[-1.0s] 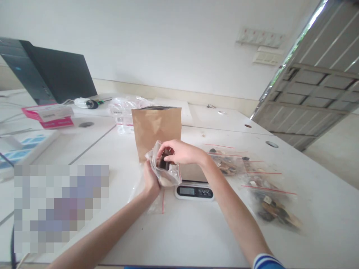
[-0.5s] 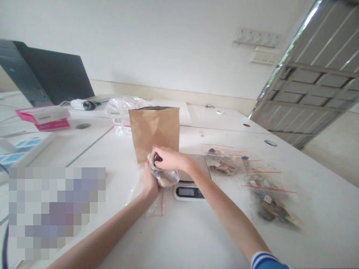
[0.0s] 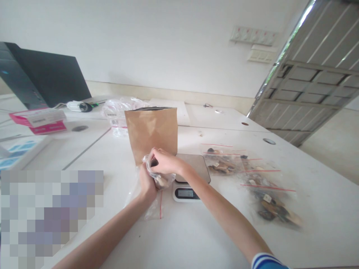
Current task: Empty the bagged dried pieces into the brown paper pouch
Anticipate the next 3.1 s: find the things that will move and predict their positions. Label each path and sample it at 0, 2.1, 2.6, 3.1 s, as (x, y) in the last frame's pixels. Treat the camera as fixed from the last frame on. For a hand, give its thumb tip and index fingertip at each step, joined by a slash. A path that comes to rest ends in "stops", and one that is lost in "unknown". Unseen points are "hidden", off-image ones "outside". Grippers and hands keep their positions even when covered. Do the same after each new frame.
bunch of dark dried pieces: (154, 162) (152, 106) hidden hidden
right hand: (152, 169)/(150, 164) (153, 107)/(147, 100) (151, 109)/(141, 106) (163, 127)/(154, 132)

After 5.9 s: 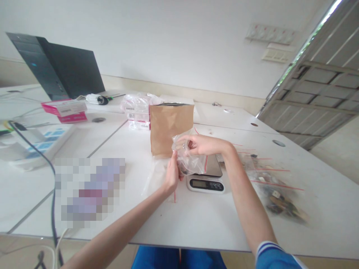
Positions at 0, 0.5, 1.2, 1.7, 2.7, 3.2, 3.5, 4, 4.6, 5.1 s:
clear zip bag with red seal: (188, 153) (182, 151) (182, 151) (182, 151) (185, 154) (184, 157) (181, 157) (176, 156) (173, 157) (172, 158)
bunch of tan dried pieces: (186, 145) (199, 110) (180, 98) hidden hidden hidden hidden hidden hidden hidden
small bunch of brown dried pieces: hidden hidden hidden hidden (178, 164) (178, 164) (178, 163) (176, 161) (177, 159) (197, 106)
left hand: (176, 151)/(180, 165) (173, 150)/(179, 159) (173, 151)/(180, 159) (173, 151)/(180, 159) (170, 146)/(176, 160) (172, 147)/(174, 162) (169, 147)/(173, 160) (164, 148)/(166, 161) (160, 149)/(165, 163) (158, 150)/(162, 163)
right hand: (184, 155)/(175, 147) (194, 121)/(191, 104) (177, 103)/(172, 92) (175, 106)/(171, 109) unknown

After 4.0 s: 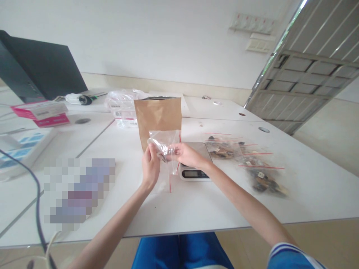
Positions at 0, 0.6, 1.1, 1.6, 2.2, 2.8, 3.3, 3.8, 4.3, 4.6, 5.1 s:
clear zip bag with red seal: (165, 149) (161, 149) (163, 149) (163, 149) (163, 151) (178, 160) (170, 162) (163, 167) (167, 169) (171, 169) (171, 169)
clear zip bag with red seal and white label: (220, 147) (220, 147) (220, 147) (220, 147) (220, 147) (220, 147) (220, 147) (220, 147) (229, 147) (233, 132) hidden
small bunch of brown dried pieces: (165, 154) (167, 152) (182, 97) (168, 88) hidden hidden hidden hidden hidden hidden hidden
left hand: (152, 142)/(157, 154) (149, 144)/(155, 157) (147, 145)/(153, 158) (148, 144)/(152, 158) (148, 144)/(153, 159) (160, 149)/(166, 153) (148, 150)/(151, 148) (145, 157)/(140, 150) (165, 175)/(168, 162) (171, 171)/(165, 157) (151, 223)/(160, 206)
right hand: (162, 160)/(161, 156) (159, 161)/(159, 158) (177, 103)/(170, 98) (167, 91)/(160, 87) (159, 98)/(157, 103) (180, 135)/(182, 141) (170, 177)/(170, 166) (219, 138)/(213, 138) (224, 140)/(223, 141) (229, 126)/(227, 125) (206, 112)/(207, 111)

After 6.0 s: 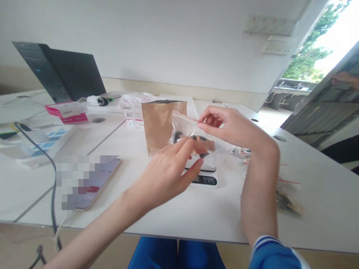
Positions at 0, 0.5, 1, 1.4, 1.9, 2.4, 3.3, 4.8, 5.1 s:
clear zip bag with red seal and white label: (195, 140) hidden (204, 118) (208, 120) hidden hidden (192, 176) (191, 175) (197, 175)
left hand: (199, 161)/(203, 158) (216, 101)/(213, 123) (199, 102)/(196, 120) (199, 102)/(195, 127) (197, 109)/(204, 130) (211, 114)/(210, 140) (169, 141)/(170, 169) (175, 143)/(178, 154) (176, 146)/(178, 159)
right hand: (199, 127)/(201, 127) (206, 103)/(209, 113) (196, 107)/(198, 115) (198, 103)/(199, 112) (199, 107)/(202, 125) (204, 117)/(211, 133) (170, 149)/(182, 157) (173, 151)/(186, 155) (175, 149)/(188, 155)

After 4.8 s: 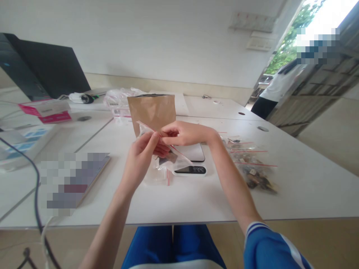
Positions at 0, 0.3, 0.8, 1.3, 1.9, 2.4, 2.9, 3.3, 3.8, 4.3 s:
clear zip bag with red seal and white label: (168, 153) (172, 152) (168, 133) (169, 131) (173, 147) (173, 151) (170, 150) (165, 149) (168, 146) (167, 146)
bunch of broad brown dried pieces: hidden hidden hidden hidden hidden hidden (169, 144) (164, 146) (167, 111) (158, 88)
left hand: (161, 133)/(164, 144) (161, 135)/(165, 148) (142, 134)/(145, 153) (149, 127)/(169, 128) (168, 143)/(176, 145) (162, 143)/(175, 151) (163, 141)/(175, 146) (163, 142)/(169, 154) (163, 147)/(174, 145) (163, 147)/(173, 144)
right hand: (160, 141)/(172, 144) (160, 139)/(174, 144) (172, 116)/(184, 122) (176, 117)/(186, 120) (168, 144)/(171, 142) (168, 154)/(169, 144) (170, 156)/(169, 150) (167, 150)/(166, 151) (171, 116)/(169, 110) (162, 91)/(157, 85)

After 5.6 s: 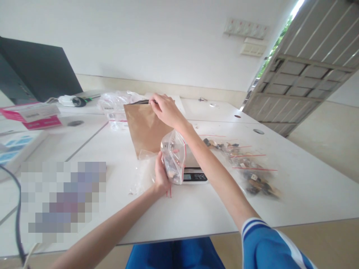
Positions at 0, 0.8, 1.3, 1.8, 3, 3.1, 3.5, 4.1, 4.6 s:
clear zip bag with red seal and white label: (173, 158) (179, 159) (168, 163) (172, 173) (170, 163) (169, 162) (154, 172) (152, 174) (152, 175)
bunch of brown and dark dried pieces: (172, 169) (171, 163) (163, 175) (168, 182) (179, 164) (181, 162) (187, 143) (158, 94) (157, 87)
left hand: (163, 150)/(177, 151) (165, 150)/(175, 153) (155, 153)/(162, 159) (157, 159)/(165, 164) (163, 172)/(164, 160) (161, 172)/(162, 160) (141, 174)/(132, 157) (165, 180)/(164, 165) (165, 182)/(164, 165)
right hand: (152, 103)/(147, 103) (173, 163)/(164, 149) (168, 178)/(161, 165) (164, 201)/(156, 182) (171, 176)/(167, 165) (173, 175)/(169, 165) (183, 148)/(182, 141) (157, 98)/(153, 88) (153, 91)/(150, 84)

